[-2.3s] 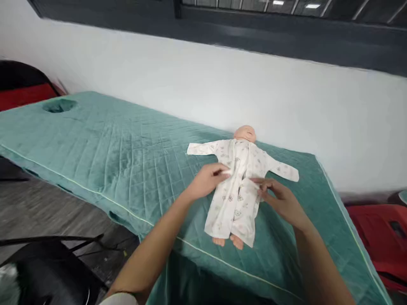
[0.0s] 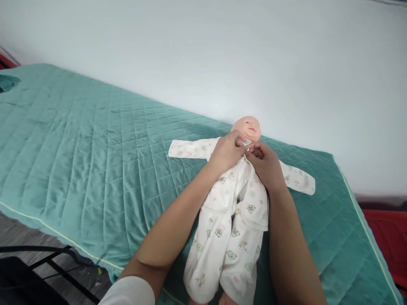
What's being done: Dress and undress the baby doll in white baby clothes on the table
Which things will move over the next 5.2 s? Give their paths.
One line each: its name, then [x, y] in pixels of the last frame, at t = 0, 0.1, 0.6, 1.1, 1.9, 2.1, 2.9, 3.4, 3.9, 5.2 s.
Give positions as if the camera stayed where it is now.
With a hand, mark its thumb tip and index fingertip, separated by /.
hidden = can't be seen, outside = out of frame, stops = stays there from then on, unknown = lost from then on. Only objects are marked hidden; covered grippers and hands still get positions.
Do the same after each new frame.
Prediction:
left hand: [245, 148]/[246, 144] [242, 149]/[246, 143] [239, 149]/[247, 153] [238, 146]/[247, 150] [242, 166]/[246, 164] [244, 166]/[245, 167] [241, 168]/[245, 169] [240, 166]/[244, 165] [243, 158]/[253, 150] [241, 187]/[241, 184]
right hand: [246, 153]/[247, 150] [247, 153]/[247, 150] [254, 156]/[249, 157] [252, 156]/[239, 152] [247, 170]/[252, 170] [252, 166]/[252, 167] [241, 173]/[247, 166] [239, 175]/[244, 164] [259, 162]/[259, 160] [246, 189]/[252, 193]

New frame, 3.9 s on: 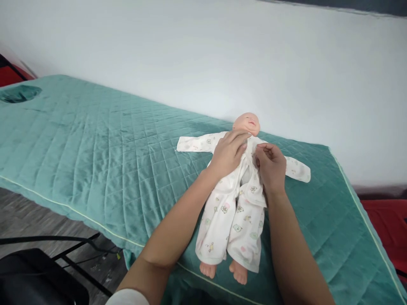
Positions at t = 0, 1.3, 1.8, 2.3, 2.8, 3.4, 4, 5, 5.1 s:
left hand: [244, 145]/[253, 138] [243, 169]/[243, 167] [250, 172]/[246, 174] [250, 171]/[248, 172] [247, 172]/[242, 173] [243, 173]/[243, 165] [236, 156]/[252, 151] [232, 149]/[242, 148] [237, 152]/[244, 150]
right hand: [258, 149]/[258, 148] [247, 172]/[253, 176] [252, 164]/[252, 171] [250, 165]/[248, 175] [252, 163]/[247, 172] [251, 164]/[247, 172] [252, 161]/[249, 154] [258, 161]/[254, 160] [258, 162]/[255, 164]

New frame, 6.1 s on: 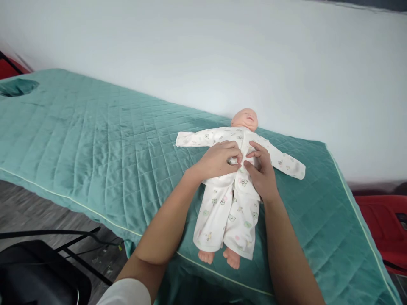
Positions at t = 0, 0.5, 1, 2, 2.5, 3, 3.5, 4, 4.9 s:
white printed baby shirt: [242, 154] [243, 154] [239, 156] [240, 157] [241, 164] stops
white printed baby pants: [227, 219] [227, 219] [227, 219] [227, 219] [232, 220] [236, 224] [240, 244] [234, 250] [228, 266]
left hand: [237, 164]/[238, 166] [247, 163]/[240, 168] [208, 139]/[205, 130] [175, 159]/[179, 145] [221, 254]/[229, 240] [235, 249]/[234, 243] [221, 261]/[225, 264] [191, 257]/[200, 243] [188, 260]/[191, 259]
right hand: [247, 163]/[248, 159] [247, 162]/[248, 159] [263, 153]/[264, 143] [271, 213]/[275, 197] [243, 254]/[246, 240] [243, 258]/[244, 257] [253, 270]/[251, 270] [242, 287]/[239, 278] [232, 265]/[226, 267]

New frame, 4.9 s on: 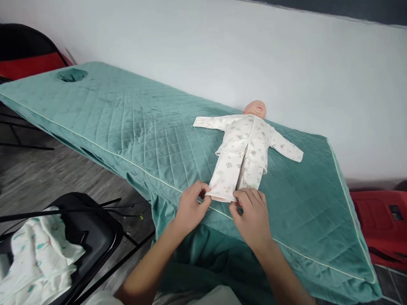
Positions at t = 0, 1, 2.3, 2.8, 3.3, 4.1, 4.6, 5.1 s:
left hand: [206, 196]/[209, 194] [234, 127]/[235, 132] [223, 149]/[225, 144] [215, 148]/[219, 144] [203, 123]/[203, 115] [199, 123]/[200, 115] [206, 125]/[204, 114] [209, 125]/[202, 115]
right hand: [237, 199]/[232, 200] [272, 141]/[268, 139] [264, 160]/[270, 151] [269, 161]/[272, 152] [271, 159]/[272, 151] [304, 151]/[303, 145] [282, 152]/[295, 144] [282, 153]/[293, 147]

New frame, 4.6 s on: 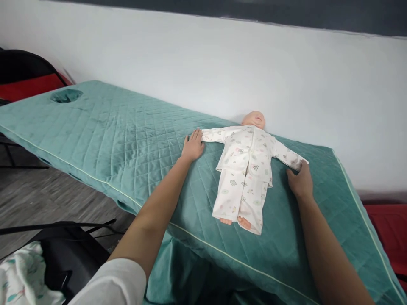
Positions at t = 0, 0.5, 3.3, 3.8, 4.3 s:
white baby clothes with teal print: [25, 278] [25, 278] outside outside [332, 219]
left hand: [203, 143]/[201, 130] [206, 142]/[199, 132] outside outside/[232, 286] outside
right hand: [288, 170]/[301, 160] [287, 170]/[299, 163] outside/[203, 300] outside/[318, 242] [322, 219]/[336, 206]

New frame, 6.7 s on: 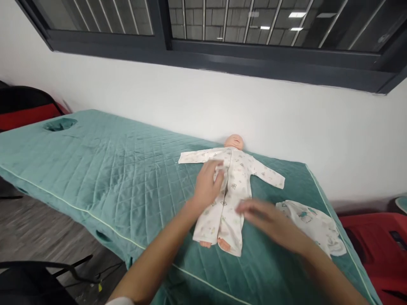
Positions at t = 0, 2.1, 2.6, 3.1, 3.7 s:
left hand: [220, 172]/[224, 166] [233, 154]/[237, 151] [233, 159]/[235, 160] [233, 163]/[232, 166] [230, 172]/[227, 173]

